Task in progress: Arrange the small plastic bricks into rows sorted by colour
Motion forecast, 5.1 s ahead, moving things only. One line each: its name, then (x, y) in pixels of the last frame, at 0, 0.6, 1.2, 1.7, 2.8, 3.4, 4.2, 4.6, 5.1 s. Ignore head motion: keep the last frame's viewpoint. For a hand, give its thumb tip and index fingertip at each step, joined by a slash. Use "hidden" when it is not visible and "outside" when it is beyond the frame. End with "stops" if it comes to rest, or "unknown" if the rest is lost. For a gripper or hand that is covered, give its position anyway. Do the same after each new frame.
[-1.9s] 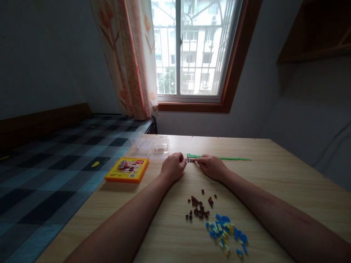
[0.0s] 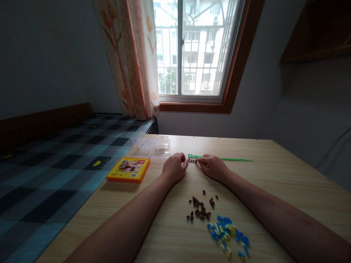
small brown brick: hidden hidden hidden hidden hidden (205, 206) (205, 190) stops
right hand: (200, 162)/(195, 161) (200, 163)/(194, 162) (201, 162)/(194, 162) (202, 181)/(206, 179) (204, 206)/(213, 193) (205, 210)/(214, 195) (204, 189)/(211, 186) (204, 198)/(213, 190) (204, 201)/(213, 191)

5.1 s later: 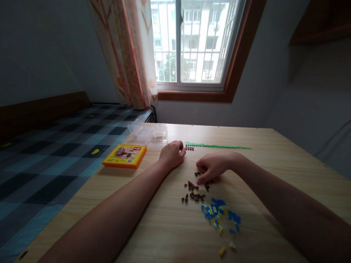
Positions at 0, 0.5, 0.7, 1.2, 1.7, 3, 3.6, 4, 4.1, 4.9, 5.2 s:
small brown brick: (196, 174) (196, 174) (196, 174) (196, 174) (196, 174) (194, 166) (194, 165) (194, 164) (195, 163) (195, 149) (194, 149)
right hand: (198, 185)/(208, 176) (188, 184)/(204, 180) (187, 177)/(204, 179) (187, 180)/(204, 179) (196, 171)/(208, 173) (193, 166)/(202, 167) (196, 163)/(198, 161) (197, 163)/(195, 164) (196, 164)/(195, 163) (197, 150)/(195, 150) (198, 150)/(193, 149)

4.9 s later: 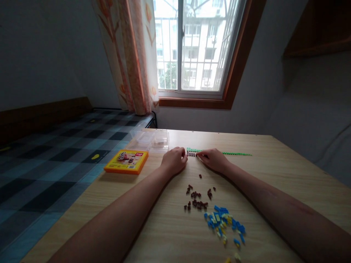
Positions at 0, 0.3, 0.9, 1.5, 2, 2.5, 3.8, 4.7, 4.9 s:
small brown brick: (200, 176) (200, 176) (200, 176) (200, 176) (201, 175) (200, 157) (198, 156) stops
right hand: (199, 156)/(196, 156) (199, 156)/(195, 155) (199, 156)/(196, 156) (199, 157)/(195, 157) (201, 176)/(208, 172) (201, 157)/(199, 158) stops

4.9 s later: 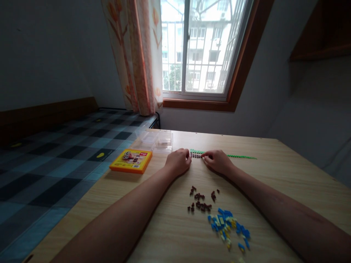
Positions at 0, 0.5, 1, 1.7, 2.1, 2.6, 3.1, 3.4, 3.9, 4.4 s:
small brown brick: (214, 192) (214, 192) (213, 192) (199, 174) (198, 175) hidden hidden hidden hidden (198, 174)
small brown brick: (195, 188) (195, 188) (195, 188) (195, 188) (195, 188) (194, 188) (196, 187) (195, 188) (198, 183) (203, 177)
right hand: (206, 157)/(202, 157) (204, 163)/(201, 165) (215, 194)/(214, 187) (200, 174)/(202, 174) (200, 175)/(199, 175) (198, 187)/(192, 187) (200, 186)/(194, 188) (201, 187)/(194, 189) (203, 182)/(197, 184) (212, 190)/(214, 184)

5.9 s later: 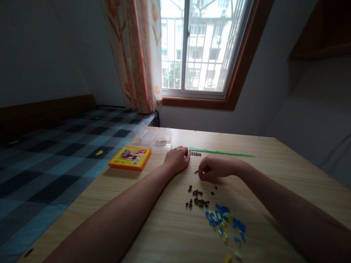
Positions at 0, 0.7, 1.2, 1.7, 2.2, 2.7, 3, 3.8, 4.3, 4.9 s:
small brown brick: hidden hidden hidden hidden hidden hidden hidden (201, 173) (207, 167) (206, 162)
right hand: (205, 178)/(201, 180) (201, 198)/(199, 194) (207, 201)/(209, 193) (211, 200)/(212, 190) (200, 192)/(208, 189) (196, 185)/(206, 182) (191, 188)/(200, 185) (205, 172)/(202, 171) (210, 165)/(205, 168) (206, 155)/(213, 161)

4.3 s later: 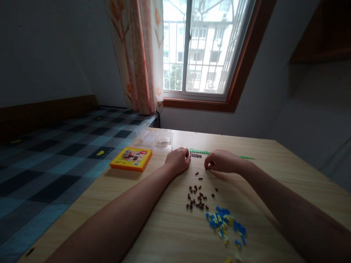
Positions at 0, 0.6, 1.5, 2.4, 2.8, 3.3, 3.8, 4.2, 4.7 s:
small brown brick: (207, 169) (206, 164) (204, 159) (203, 157) stops
right hand: (211, 167)/(206, 170) (207, 156)/(213, 163) (206, 159)/(207, 164) (205, 158)/(204, 161) (205, 157)/(203, 160) stops

